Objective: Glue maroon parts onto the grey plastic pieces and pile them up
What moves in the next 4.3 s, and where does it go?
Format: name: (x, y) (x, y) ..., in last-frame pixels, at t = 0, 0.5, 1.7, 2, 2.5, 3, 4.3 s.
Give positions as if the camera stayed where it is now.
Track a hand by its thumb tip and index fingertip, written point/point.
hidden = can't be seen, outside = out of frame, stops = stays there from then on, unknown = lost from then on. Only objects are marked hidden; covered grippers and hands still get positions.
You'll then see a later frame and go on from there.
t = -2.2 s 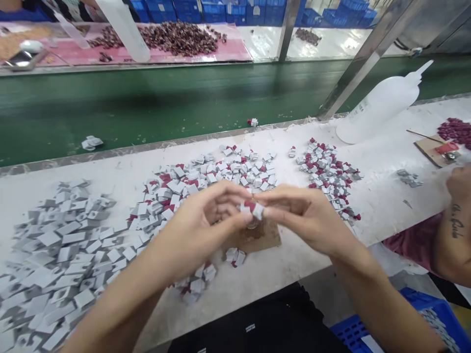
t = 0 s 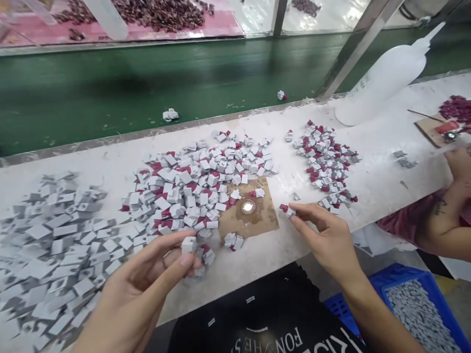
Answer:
grey piece with maroon part: (286, 210) (251, 211) (254, 208) (199, 134) (226, 105) (203, 105) (203, 105)
small grey plastic block: (189, 245) (230, 224) (245, 208) (195, 138) (223, 109) (198, 108) (198, 108)
left hand: (193, 246)/(193, 236) (238, 227)/(234, 220) (250, 211)/(253, 203) (205, 144)/(205, 137) (229, 98)/(224, 103) (105, 168)/(126, 160) (164, 272)/(160, 259)
right hand: (291, 215)/(286, 207) (262, 213)/(244, 209) (256, 211)/(248, 204) (245, 118)/(235, 109) (252, 122)/(246, 119) (305, 191)/(298, 180) (302, 209)/(304, 196)

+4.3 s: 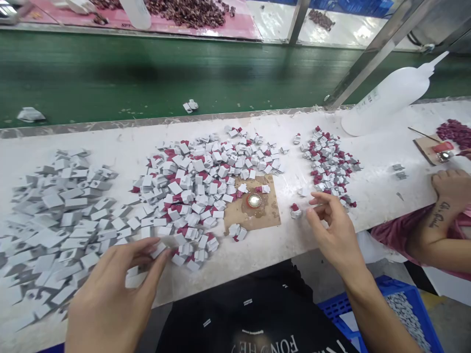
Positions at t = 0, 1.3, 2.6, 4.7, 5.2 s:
grey piece with maroon part: (296, 210) (269, 206) (271, 204) (147, 100) (147, 100)
small grey plastic block: (158, 249) (181, 238) (261, 202) (141, 102) (141, 102)
grey piece with maroon part: hidden (299, 106) (299, 106) (275, 200) (255, 198)
left hand: (168, 254)/(165, 241) (182, 251)/(182, 230) (270, 202)/(269, 198) (138, 200)/(123, 200) unknown
right hand: (304, 207)/(306, 196) (277, 211)/(269, 204) (274, 207)/(273, 197) (282, 210)/(276, 198) (265, 205)/(255, 198)

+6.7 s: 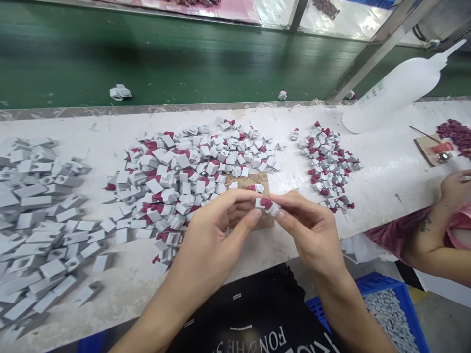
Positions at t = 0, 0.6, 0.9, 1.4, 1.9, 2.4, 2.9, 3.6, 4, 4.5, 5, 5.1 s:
grey piece with maroon part: (271, 207) (233, 142) (230, 81) (20, 82) stops
small grey plastic block: (261, 204) (226, 143) (225, 83) (8, 85) stops
grey piece with maroon part: (283, 95) (283, 95) (264, 87) (296, 106) (264, 235) (248, 213) (240, 214) (239, 213) (238, 212) (238, 215) stops
left hand: (269, 208)/(273, 203) (243, 140)/(237, 141) (232, 85)/(226, 89) (261, 99)/(267, 103) (255, 218)/(262, 217) (225, 238)/(229, 228) (233, 225)/(236, 201) (238, 215)/(242, 192) (239, 213)/(245, 192) (181, 241)/(189, 238) (109, 271)/(102, 271) (111, 270)/(103, 272)
right hand: (274, 211)/(272, 198) (266, 118)/(258, 107) (253, 87)/(250, 82) (290, 118)/(283, 118) (264, 230)/(258, 217) (259, 213)/(255, 212) (256, 214)/(252, 210) (257, 212)/(251, 210) (257, 211)/(250, 210) (255, 212)/(254, 211) stops

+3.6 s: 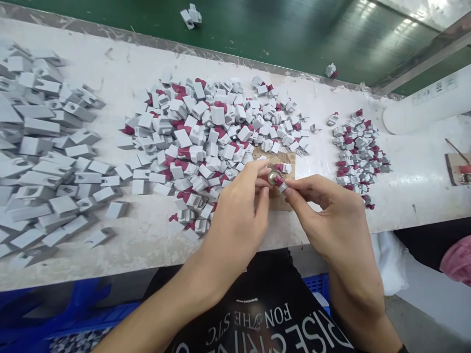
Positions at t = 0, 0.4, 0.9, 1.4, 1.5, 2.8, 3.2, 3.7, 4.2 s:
grey piece with maroon part: (280, 183) (279, 182) (279, 185) (280, 186) (279, 185) (345, 183) (328, 184) (317, 184) (273, 134)
small grey plastic block: hidden hidden hidden (113, 216) (117, 216) (254, 176) (261, 174) (266, 179) (239, 146)
left hand: (265, 188)/(276, 165) (264, 187)/(280, 165) (210, 201)/(220, 199) (122, 217)/(114, 216) (124, 217)/(115, 217) (277, 170)/(274, 172) (295, 172)/(284, 165) (295, 180)/(291, 174) (272, 133)/(268, 132)
right hand: (287, 189)/(281, 186) (288, 188)/(280, 185) (286, 188)/(283, 188) (288, 190)/(282, 190) (288, 190)/(281, 190) (331, 186)/(319, 184) (315, 188)/(314, 183) (306, 189)/(308, 181) (278, 124)/(262, 115)

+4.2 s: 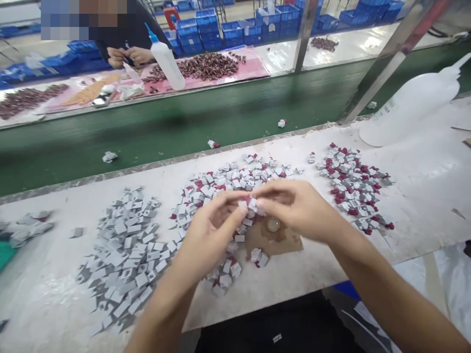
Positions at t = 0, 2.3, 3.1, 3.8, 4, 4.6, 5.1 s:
white plastic glue bottle: (411, 106) outside (339, 270) (321, 259) (320, 259) (323, 262) (323, 262)
grey piece with maroon part: (252, 204) (170, 145) (170, 145) hidden hidden hidden hidden
small grey plastic block: (243, 206) (167, 148) (167, 148) hidden hidden hidden hidden
left hand: (251, 205)/(251, 201) (300, 258)/(283, 217) (323, 281)/(315, 257) (304, 256)/(309, 249) (302, 255)/(310, 252) (300, 254)/(316, 260) (300, 254)/(316, 258)
right hand: (254, 198)/(245, 193) (429, 136)/outside (338, 303)/(311, 234) (310, 287)/(302, 234) (310, 288)/(303, 235) (318, 295)/(312, 242) (318, 298)/(309, 240)

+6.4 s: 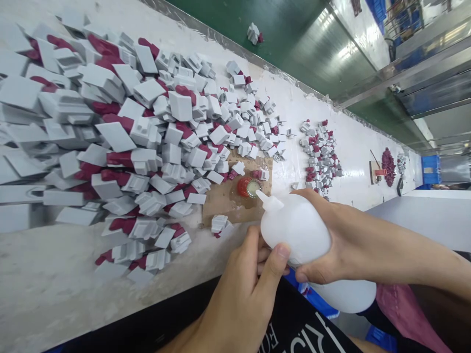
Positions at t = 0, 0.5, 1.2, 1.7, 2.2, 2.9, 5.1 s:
white plastic glue bottle: (308, 242) (306, 241) outside (433, 116) (389, 118) (431, 138) (431, 138)
grey piece with maroon part: (255, 34) (255, 34) (255, 34) (255, 34) outside (260, 281) (266, 202)
left hand: (290, 236)/(290, 241) (292, 232)/(287, 225) unknown
right hand: (295, 284)/(286, 218) (292, 278)/(283, 211) (384, 242)/(400, 176) (403, 107)/(437, 118) (366, 116)/(391, 121) (261, 290)/(263, 289) (271, 210)/(270, 200)

